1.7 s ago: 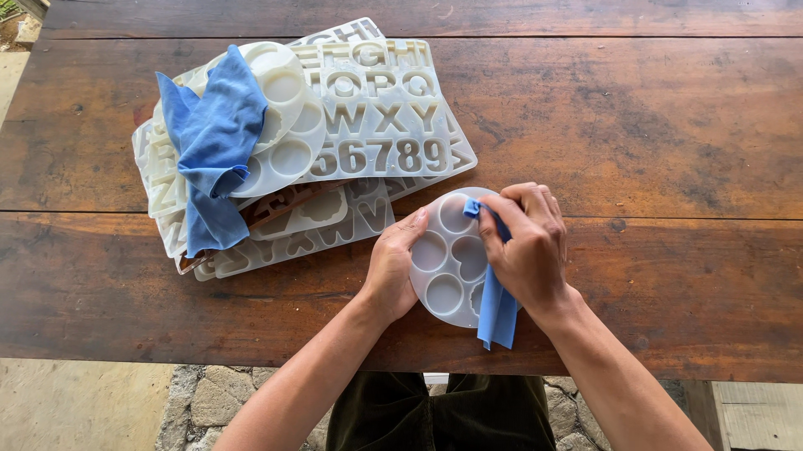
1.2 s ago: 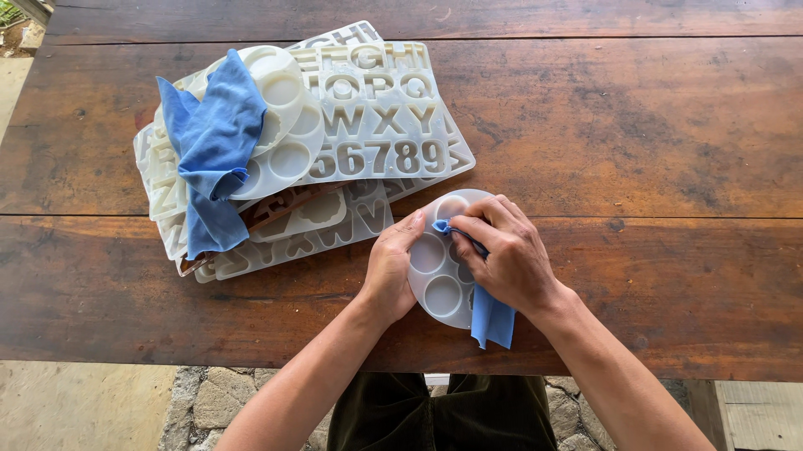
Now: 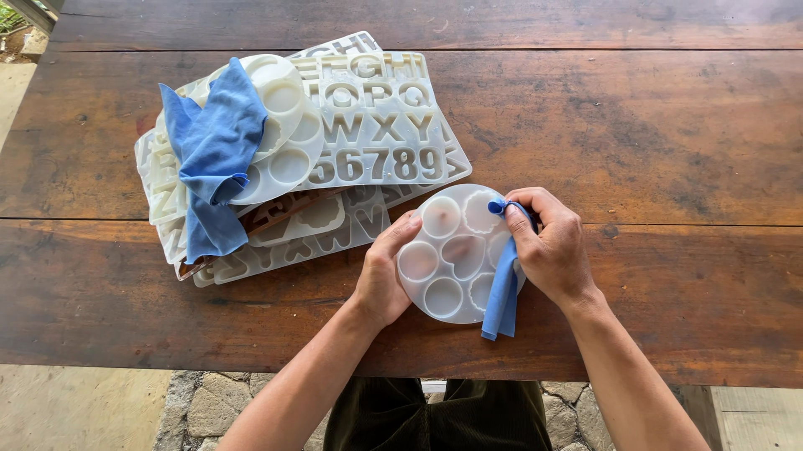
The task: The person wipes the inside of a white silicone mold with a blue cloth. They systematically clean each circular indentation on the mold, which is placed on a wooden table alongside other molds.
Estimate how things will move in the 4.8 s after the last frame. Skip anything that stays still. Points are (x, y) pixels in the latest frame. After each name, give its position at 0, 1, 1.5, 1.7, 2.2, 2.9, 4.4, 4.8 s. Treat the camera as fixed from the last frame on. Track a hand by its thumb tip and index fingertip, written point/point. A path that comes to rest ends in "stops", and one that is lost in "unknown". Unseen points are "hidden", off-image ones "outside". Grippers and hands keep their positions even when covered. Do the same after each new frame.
small blue cloth: (506, 273) (501, 281) (495, 314) (497, 319) (461, 207) (465, 213) (505, 327) (505, 329)
left hand: (416, 220)/(439, 208) (425, 221)/(445, 207) (429, 225)/(452, 210) stops
right hand: (512, 206)/(503, 210) (496, 208)/(504, 214) (459, 231)/(458, 220) (461, 231)/(456, 216) (465, 237)/(452, 211) (469, 239)/(457, 214) (467, 241)/(458, 233) (459, 243)/(452, 238)

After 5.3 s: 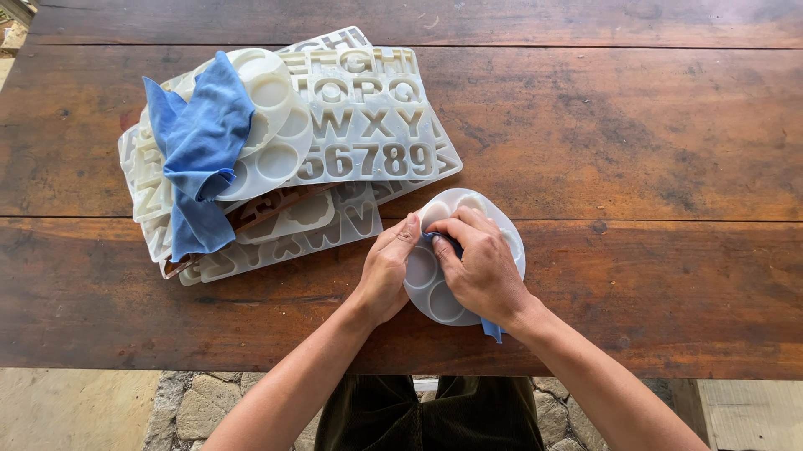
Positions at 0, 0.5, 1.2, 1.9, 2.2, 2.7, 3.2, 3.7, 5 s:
small blue cloth: (491, 327) (495, 328) (424, 237) (492, 327) (505, 250) (487, 313) (492, 323) (474, 279) (481, 256)
right hand: (436, 236)/(427, 232) (431, 223)/(417, 220) (427, 234)/(418, 231) (454, 238)/(442, 230) (530, 180)/(523, 170) (441, 230)/(440, 222) (435, 239)/(426, 235) (449, 210)/(435, 205) (489, 188)/(475, 201)

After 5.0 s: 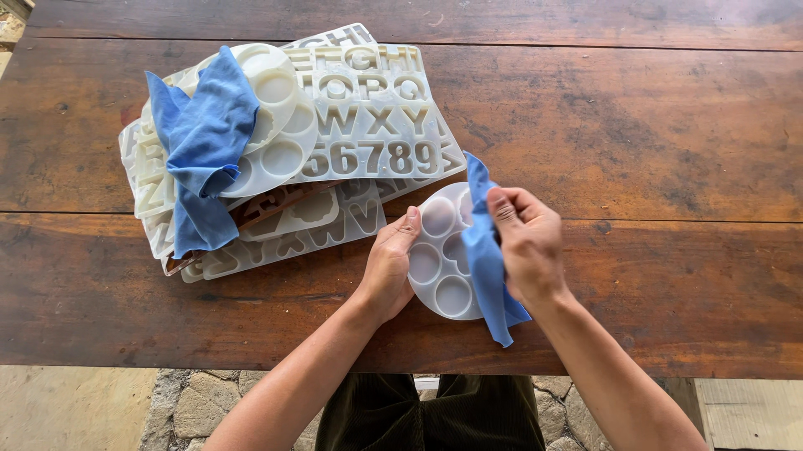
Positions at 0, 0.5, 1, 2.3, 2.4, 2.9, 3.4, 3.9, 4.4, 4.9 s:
small blue cloth: (486, 254) (457, 277) (467, 299) (447, 278) (447, 279) (447, 282) (458, 292) (455, 292) (458, 296) (458, 286)
left hand: (417, 210)/(449, 212) (414, 211)/(444, 218) (414, 206)/(445, 205) (411, 211)/(438, 202) (411, 213)/(438, 207) (412, 214)/(437, 219) (413, 209)/(441, 204) (407, 210)/(435, 220) (409, 208)/(437, 202) (410, 209)/(437, 200)
right hand: (494, 186)/(480, 199) (436, 227)/(423, 225) (448, 242)/(450, 250) (450, 260)/(450, 206) (450, 260)/(445, 205) (454, 262)/(431, 213) (464, 256)/(438, 219) (445, 264)/(422, 220) (446, 258)/(430, 227) (467, 246)/(451, 221)

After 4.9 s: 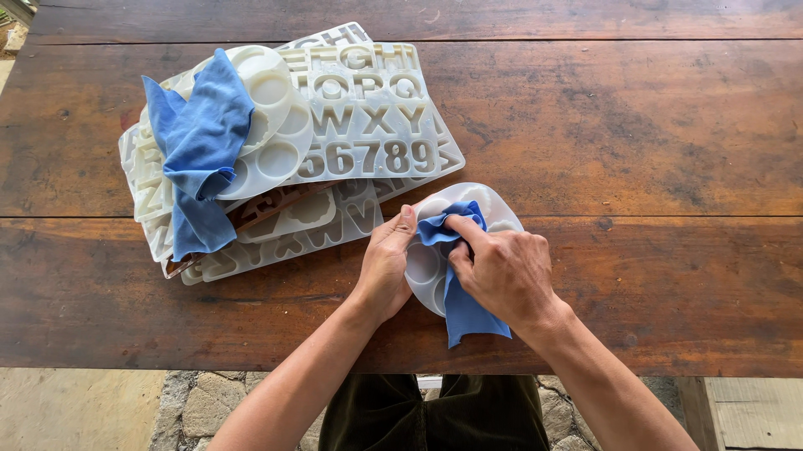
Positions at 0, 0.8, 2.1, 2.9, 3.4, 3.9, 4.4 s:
small blue cloth: (458, 286) (450, 291) (465, 277) (452, 208) (437, 237) (438, 280) (473, 293)
right hand: (466, 245)/(450, 220) (442, 260)/(425, 223) (464, 226)/(448, 203) (452, 225)/(445, 214) (448, 241)/(436, 235) (441, 274)/(435, 277) (456, 241)/(441, 232)

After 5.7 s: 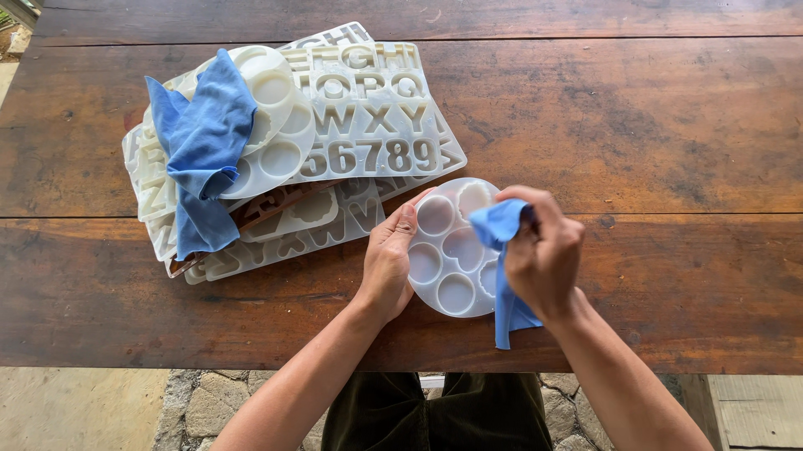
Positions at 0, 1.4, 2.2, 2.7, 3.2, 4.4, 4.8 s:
round white silicone mold: (465, 248) (457, 241) (458, 241) (458, 235) stops
small blue cloth: (503, 263) (457, 258) (459, 262) (497, 248) (462, 257) (492, 258) (453, 262)
right hand: (527, 219)/(500, 205) (469, 250)/(463, 240) (472, 275)/(459, 246) (508, 232)/(499, 210) (473, 260)/(463, 236) (493, 231)/(496, 229) (463, 267)/(454, 249)

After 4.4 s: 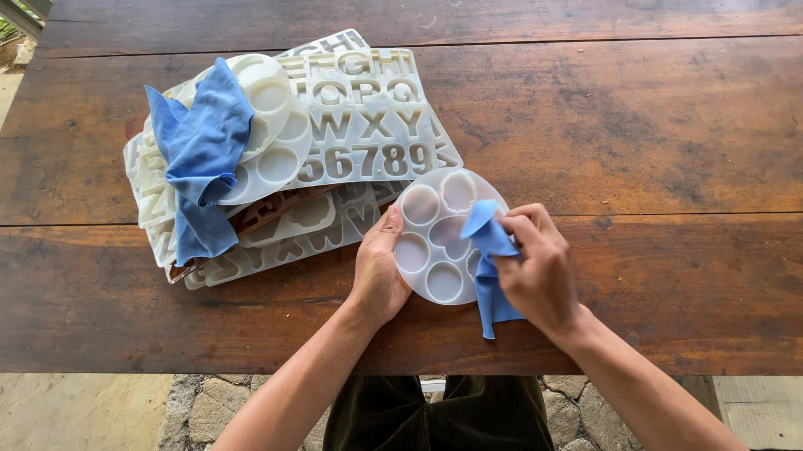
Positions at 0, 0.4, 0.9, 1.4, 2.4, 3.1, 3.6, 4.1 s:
small blue cloth: (489, 259) (451, 264) (459, 263) (455, 246) (457, 255) (457, 259) (458, 262) (452, 257)
left hand: (395, 208)/(419, 196) (393, 207)/(416, 197) (393, 207)/(414, 194) (399, 209)/(425, 195) (408, 214)/(436, 206) (408, 217)/(439, 210) (407, 216)/(437, 207) (402, 212)/(430, 206)
right hand: (490, 232)/(492, 230) (460, 269)/(451, 251) (478, 264)/(470, 249) (463, 256)/(464, 229) (473, 255)/(459, 225) (482, 265)/(446, 227) (485, 270)/(442, 227) (478, 267)/(444, 228)

